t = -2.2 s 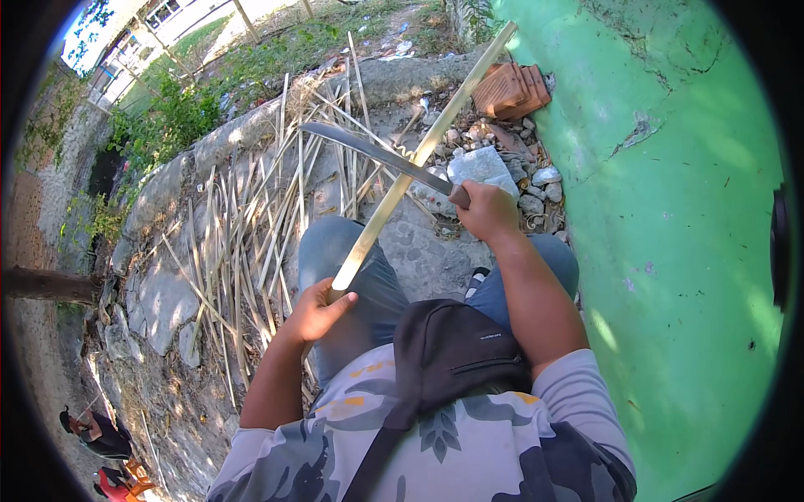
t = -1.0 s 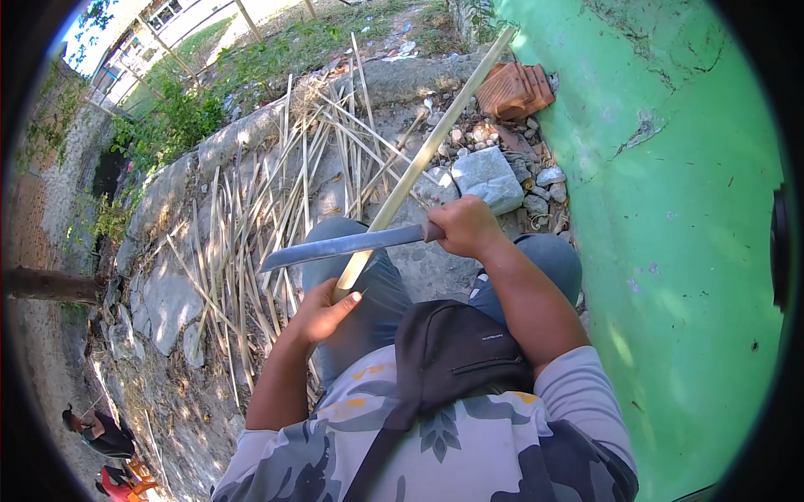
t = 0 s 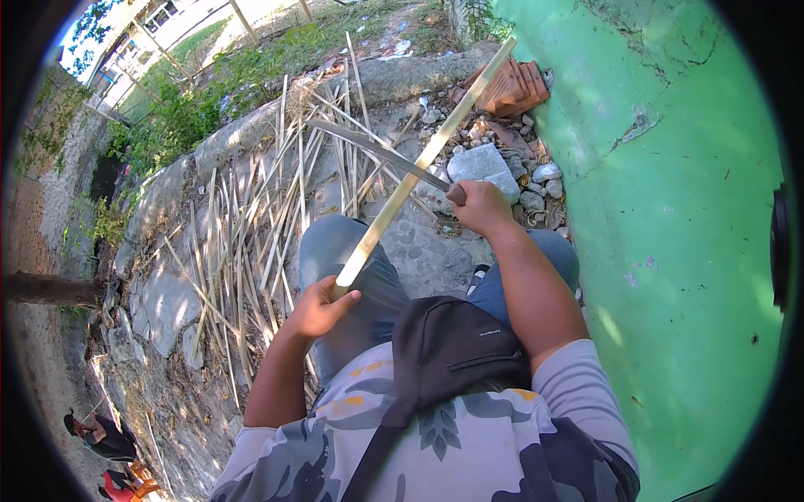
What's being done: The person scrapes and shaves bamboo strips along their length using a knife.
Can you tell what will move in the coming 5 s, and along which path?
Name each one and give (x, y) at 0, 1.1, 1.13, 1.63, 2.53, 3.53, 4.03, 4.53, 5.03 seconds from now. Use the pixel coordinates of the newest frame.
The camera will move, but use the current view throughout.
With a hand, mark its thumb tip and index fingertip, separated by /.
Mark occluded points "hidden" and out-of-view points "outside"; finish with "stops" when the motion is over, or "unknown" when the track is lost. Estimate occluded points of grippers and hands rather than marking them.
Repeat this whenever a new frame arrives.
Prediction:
machete with wooden handle: (389, 157) (355, 224) (356, 212) (360, 191) (352, 217) (381, 167) (357, 206) (349, 219) (388, 162)
right hand: (453, 202)/(456, 195) (436, 219)/(438, 211) (439, 216)/(441, 208) (438, 216)/(442, 207) (438, 222)/(440, 215) (445, 208)/(448, 202) (441, 220)/(444, 212) (430, 228)/(435, 221) (448, 209)/(450, 200)

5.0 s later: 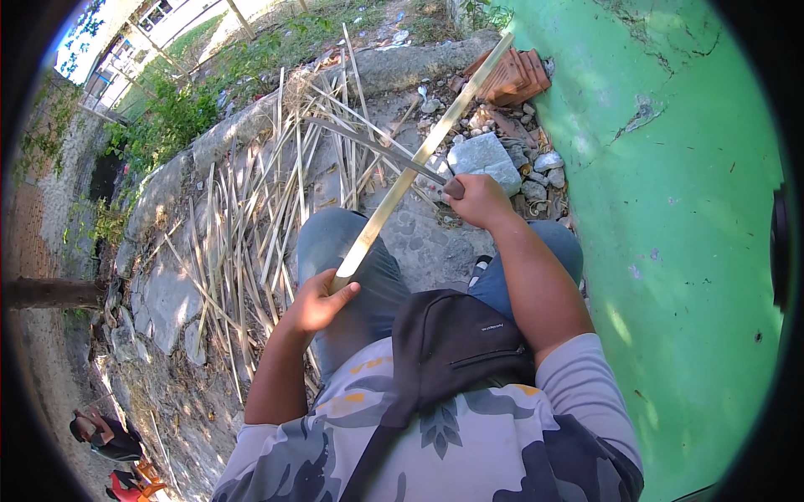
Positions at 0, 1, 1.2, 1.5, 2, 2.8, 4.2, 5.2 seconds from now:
long pale bamboo strip: (425, 152) (428, 154) (418, 140) (417, 148) (422, 148) (412, 143) (440, 153) (450, 117)
machete with wooden handle: (387, 152) (348, 230) (391, 138) (346, 225) (371, 161) (480, 84) (382, 148) (364, 145)
left hand: (357, 286)/(352, 284) (357, 289)/(351, 282) (356, 288)/(351, 281) (355, 287)/(349, 282) (358, 288)/(354, 283) (346, 300)/(345, 298) (357, 304)/(342, 301) (353, 288)/(331, 286)
right hand: (449, 199)/(451, 190) (435, 222)/(438, 215) (451, 188)/(456, 185) (433, 215)/(436, 208) (447, 200)/(450, 192) (479, 156)/(491, 155) (457, 193)/(464, 187) (463, 193)/(470, 186)

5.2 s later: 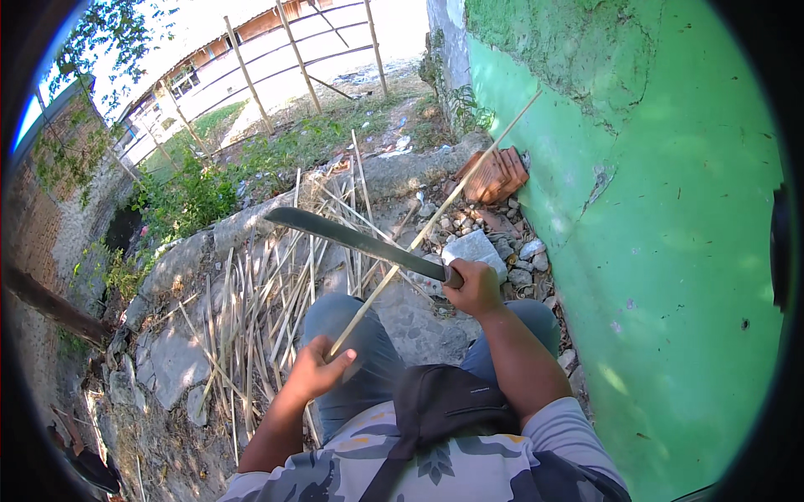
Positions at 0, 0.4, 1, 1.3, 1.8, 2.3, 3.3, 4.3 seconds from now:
long pale bamboo strip: (433, 220) (445, 246) (393, 244) (413, 242) (426, 251) (406, 244) (422, 248) (424, 247)
machete with wooden handle: (367, 243) (347, 291) (352, 272) (354, 301) (351, 325) (352, 294) (347, 321) (346, 322)
left hand: (354, 356)/(336, 356) (365, 349)/(342, 357) stops
right hand: (445, 280)/(451, 275) (427, 298)/(433, 289) (426, 297)/(431, 291) (431, 302)/(433, 295) (428, 317)/(430, 308) (424, 307)/(428, 301) (422, 317)/(427, 310) (422, 319)/(426, 311)

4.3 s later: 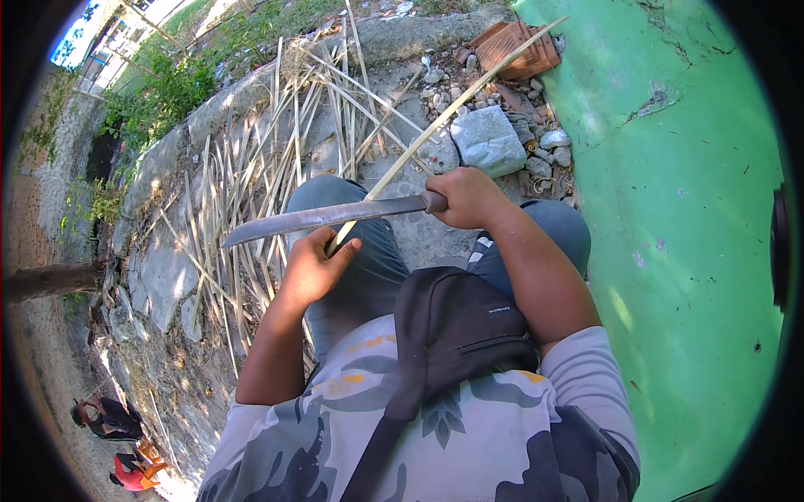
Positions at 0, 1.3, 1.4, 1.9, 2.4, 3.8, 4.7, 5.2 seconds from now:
long pale bamboo strip: (441, 119) (428, 112) (421, 117) (439, 124) (448, 129) (426, 103) (435, 109) (430, 112)
machete with wooden handle: (337, 213) (336, 210) (353, 160) (356, 160) (348, 179) (382, 106) (350, 168) (342, 196)
right hand: (433, 210)/(438, 200) (433, 199)/(439, 193) (443, 189)/(448, 182) (444, 183)/(452, 178) (442, 190)/(448, 181) (448, 169)/(453, 163) (446, 186)/(451, 179) (440, 196)/(443, 185)

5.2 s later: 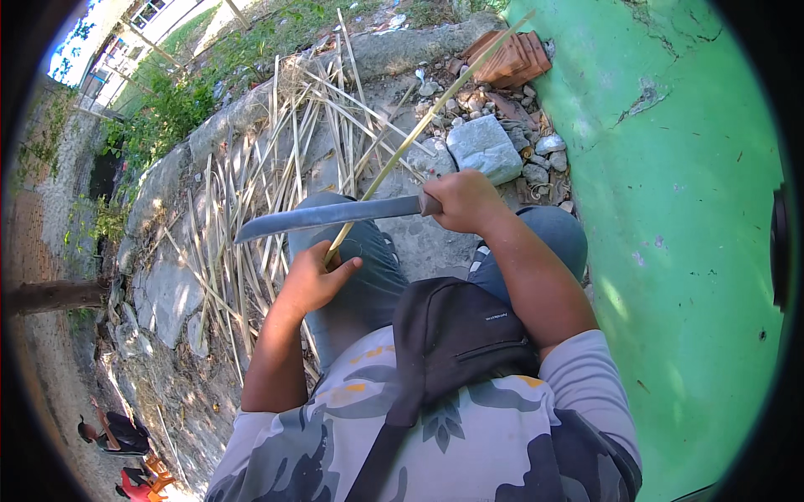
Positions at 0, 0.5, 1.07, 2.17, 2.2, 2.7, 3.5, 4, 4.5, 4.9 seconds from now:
machete with wooden handle: (340, 212) (369, 130) (398, 101) (351, 165) stops
right hand: (436, 207)/(439, 197) (439, 185)/(448, 178) (447, 172)/(457, 166) (428, 202)/(439, 191) stops

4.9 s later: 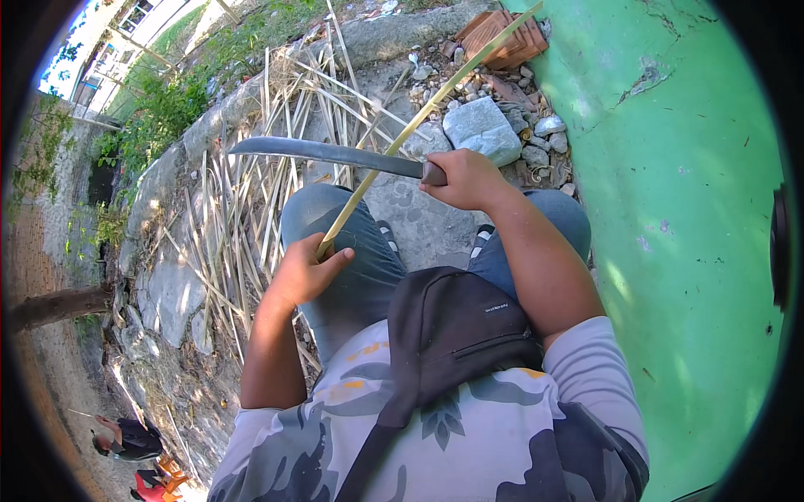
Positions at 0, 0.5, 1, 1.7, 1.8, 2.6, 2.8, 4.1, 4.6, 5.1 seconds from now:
machete with wooden handle: (342, 154) (377, 100) (379, 99) (370, 120) (336, 180) (340, 165) (343, 160) (336, 181) stops
right hand: (426, 188)/(435, 176) (439, 165)/(449, 159) (441, 170)/(445, 161) (441, 176)/(444, 170) (428, 204)/(431, 194) (434, 198)/(435, 189) (431, 198)/(435, 188) (426, 203)/(431, 194) stops

